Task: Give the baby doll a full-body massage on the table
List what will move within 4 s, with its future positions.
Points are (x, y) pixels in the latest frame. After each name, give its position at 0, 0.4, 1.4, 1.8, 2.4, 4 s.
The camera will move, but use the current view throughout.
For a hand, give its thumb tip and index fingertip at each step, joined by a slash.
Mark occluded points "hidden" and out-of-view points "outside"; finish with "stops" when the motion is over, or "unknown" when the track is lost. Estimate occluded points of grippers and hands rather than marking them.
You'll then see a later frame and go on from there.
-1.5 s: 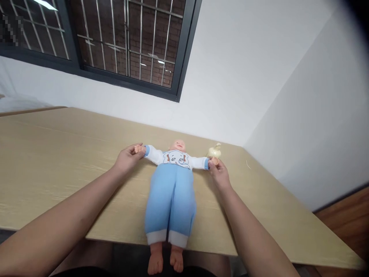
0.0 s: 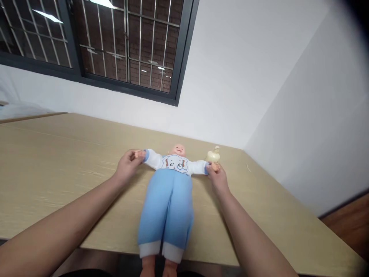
left hand: (145, 157)/(144, 154) (165, 184)/(169, 165) (142, 151)/(147, 153) (164, 188)/(170, 165) (134, 152)/(136, 158) (130, 148)/(139, 154)
right hand: (206, 166)/(208, 163) (180, 185)/(181, 170) (210, 165)/(205, 162) (177, 193)/(179, 170) (211, 169)/(210, 173) (221, 161)/(210, 166)

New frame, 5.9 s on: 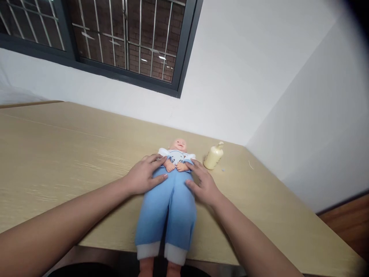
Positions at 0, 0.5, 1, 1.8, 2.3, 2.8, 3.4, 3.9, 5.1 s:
baby doll in blue and white outfit: (172, 183) (172, 180) (171, 180) (172, 180) (172, 179) (176, 181) (180, 183) stops
left hand: (166, 176)/(168, 159) (139, 146)/(141, 146) (149, 154)/(155, 149) (153, 154)/(152, 145) (144, 161)/(142, 162) (152, 170)/(147, 167) (164, 211)/(184, 198) (167, 190)/(181, 180) (166, 192)/(178, 175)
right hand: (186, 182)/(187, 163) (222, 158)/(213, 161) (212, 164)/(204, 159) (204, 167)/(207, 157) (224, 161)/(215, 161) (212, 163)/(213, 166) (214, 163)/(216, 167) (206, 165)/(214, 155) (206, 165)/(210, 155)

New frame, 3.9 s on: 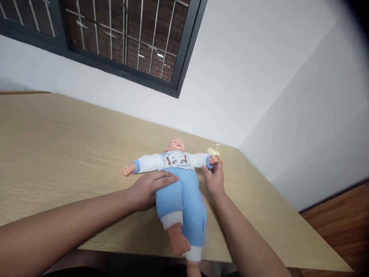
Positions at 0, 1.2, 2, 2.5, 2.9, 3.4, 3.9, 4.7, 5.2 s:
left hand: (166, 190)/(180, 180) (165, 192)/(178, 176) (164, 196)/(177, 177) (162, 189)/(173, 174) (166, 184)/(176, 178) (165, 188)/(176, 178) (163, 204)/(178, 181) (168, 187)/(179, 182) (163, 197)/(178, 178)
right hand: (204, 166)/(212, 156) (204, 166)/(208, 156) (200, 166)/(206, 155) (205, 166)/(210, 155) (184, 181)/(190, 159) (183, 182)/(185, 162) unknown

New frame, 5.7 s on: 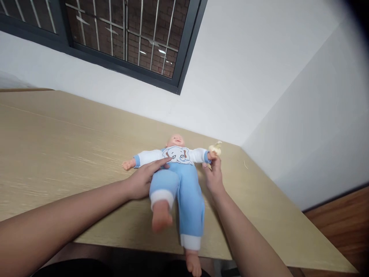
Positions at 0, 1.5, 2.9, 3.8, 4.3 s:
left hand: (163, 184)/(171, 160) (166, 178)/(175, 165) (165, 182)/(175, 167) (162, 196)/(176, 176) (167, 181)/(175, 166)
right hand: (203, 163)/(210, 152) (191, 171)/(200, 151) (199, 166)/(208, 151) (217, 162)/(213, 162) (189, 171)/(201, 151)

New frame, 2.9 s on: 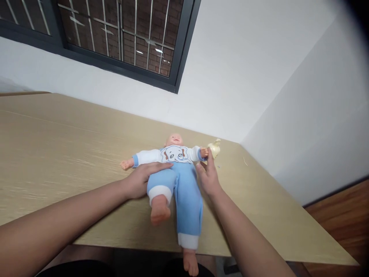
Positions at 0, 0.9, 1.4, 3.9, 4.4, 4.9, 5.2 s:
baby doll in blue and white outfit: (175, 175) (176, 176) (176, 175) (173, 174) (167, 170) stops
left hand: (164, 181)/(173, 166) (161, 195)/(175, 175) (166, 180)/(173, 165) (158, 182)/(169, 175) (153, 175)/(161, 170) (147, 181)/(157, 170) (147, 181)/(156, 168)
right hand: (198, 164)/(206, 149) (216, 160)/(212, 160) (188, 170)/(199, 150) (193, 176)/(193, 179) (177, 187)/(184, 160) (167, 207)/(160, 195) (170, 200)/(162, 192)

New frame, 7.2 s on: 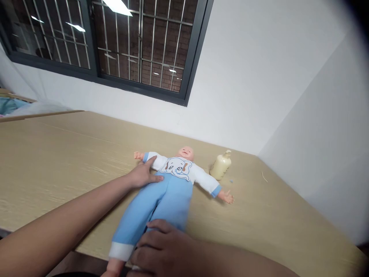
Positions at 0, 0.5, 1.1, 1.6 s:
left hand: (164, 178)/(155, 156) (166, 180)/(173, 165) (164, 179)/(156, 159) (165, 179)/(165, 160)
right hand: outside/(135, 276) (173, 195)/(168, 191) outside/(141, 268) (163, 218)/(159, 211)

